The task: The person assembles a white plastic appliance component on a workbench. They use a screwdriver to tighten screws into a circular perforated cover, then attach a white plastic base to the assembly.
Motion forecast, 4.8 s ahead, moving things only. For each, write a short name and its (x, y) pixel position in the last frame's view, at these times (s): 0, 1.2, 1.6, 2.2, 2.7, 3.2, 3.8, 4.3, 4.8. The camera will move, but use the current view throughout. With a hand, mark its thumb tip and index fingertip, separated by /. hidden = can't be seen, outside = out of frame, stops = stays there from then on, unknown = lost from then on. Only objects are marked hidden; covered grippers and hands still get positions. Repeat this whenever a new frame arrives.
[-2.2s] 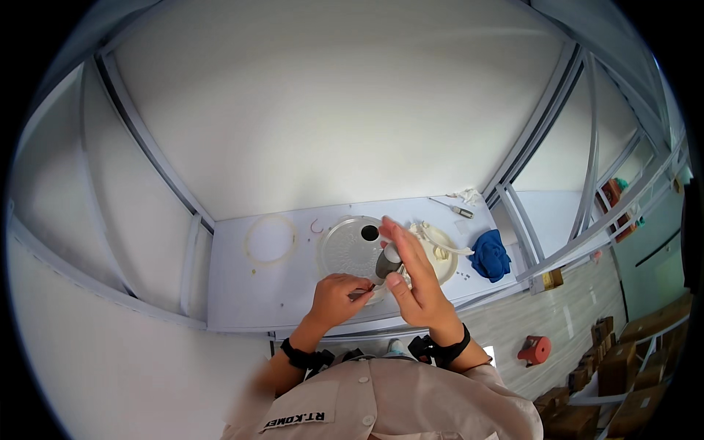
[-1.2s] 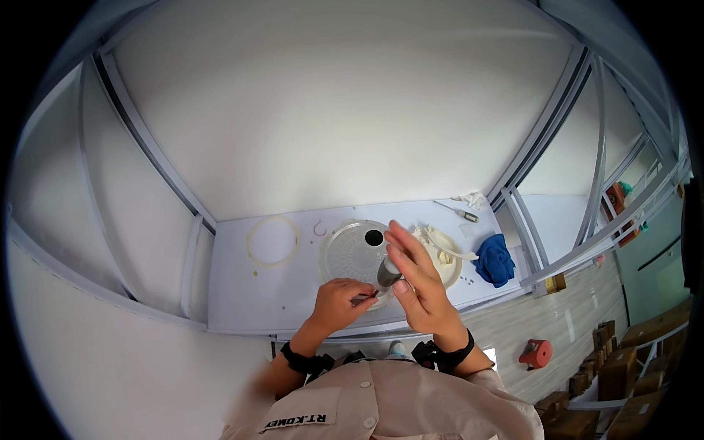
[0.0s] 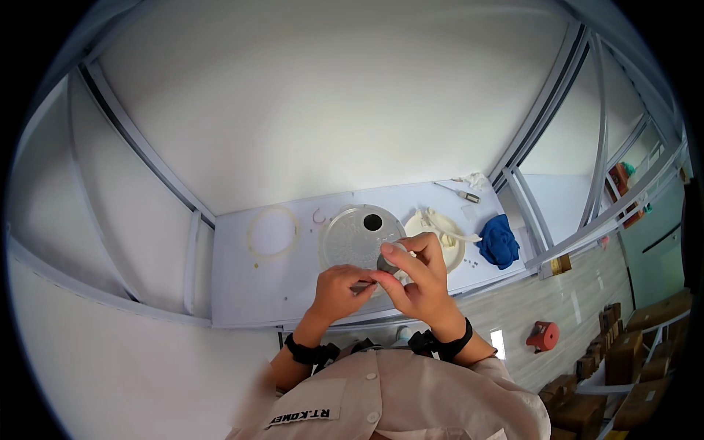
right hand: (378, 275)/(381, 243) (376, 270)/(387, 239) (374, 273)/(376, 246) (377, 270)/(380, 239) (376, 278)/(391, 248) (375, 279)/(382, 240) (372, 274)/(376, 238) (365, 277)/(385, 250) (366, 262)/(387, 230)

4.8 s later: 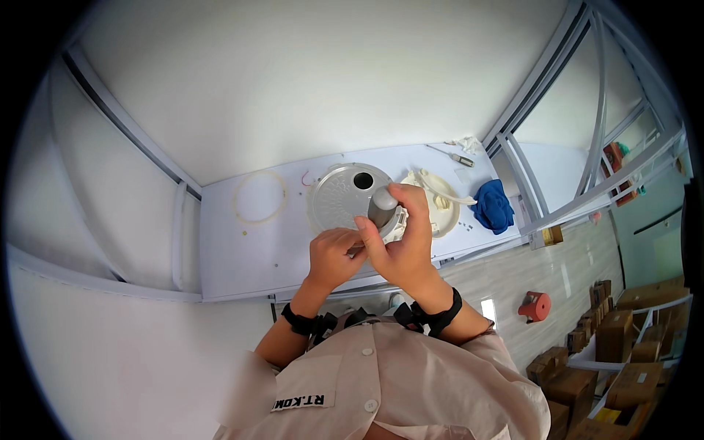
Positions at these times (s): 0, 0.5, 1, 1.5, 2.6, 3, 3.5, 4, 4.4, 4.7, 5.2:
large gray-handled screwdriver: (380, 211) (425, 202) (446, 212) (396, 229) (371, 232) stops
round white plastic lid: (433, 203) (433, 203) (433, 203) (433, 203) (433, 203) (433, 203) (433, 203) (433, 203) (497, 185) (498, 187) (531, 176)
curved white plastic handle: (443, 195) (443, 195) (443, 195) (443, 195) (443, 195) (443, 195) (443, 195) (443, 195) (458, 175) (468, 175) (435, 194)
left hand: (368, 242)/(364, 240) (366, 244)/(365, 242) (332, 242)/(328, 240) (329, 255)/(319, 252) (384, 267)/(382, 241) (374, 261)/(372, 241) (394, 250)/(390, 239) (405, 232)/(395, 226) (399, 224)/(392, 218) (395, 225)/(388, 219) (422, 234)/(424, 238)
right hand: (362, 218)/(385, 181) (403, 210)/(470, 160) (454, 217)/(481, 220) (399, 229)/(407, 231) (377, 246)/(379, 239) (376, 247)/(380, 238) (431, 232)/(432, 227) (452, 211)/(451, 196) (464, 198)/(464, 190) (470, 195)/(470, 188) (444, 210)/(442, 203)

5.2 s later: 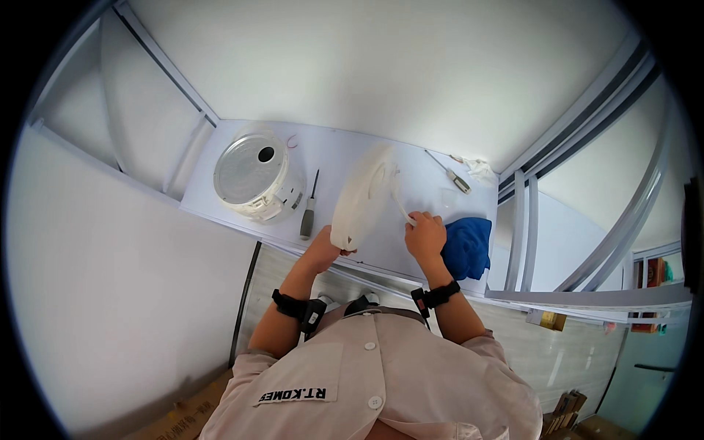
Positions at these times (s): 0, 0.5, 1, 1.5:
round white plastic lid: (364, 198) (373, 220) (380, 218) (407, 221)
left hand: (354, 233)/(356, 239) (355, 254)/(359, 256) (339, 235)/(337, 213) (349, 249)/(336, 225)
right hand: (410, 225)/(411, 217) (403, 212)/(410, 201) (412, 216)/(408, 202) (434, 233)/(438, 211)

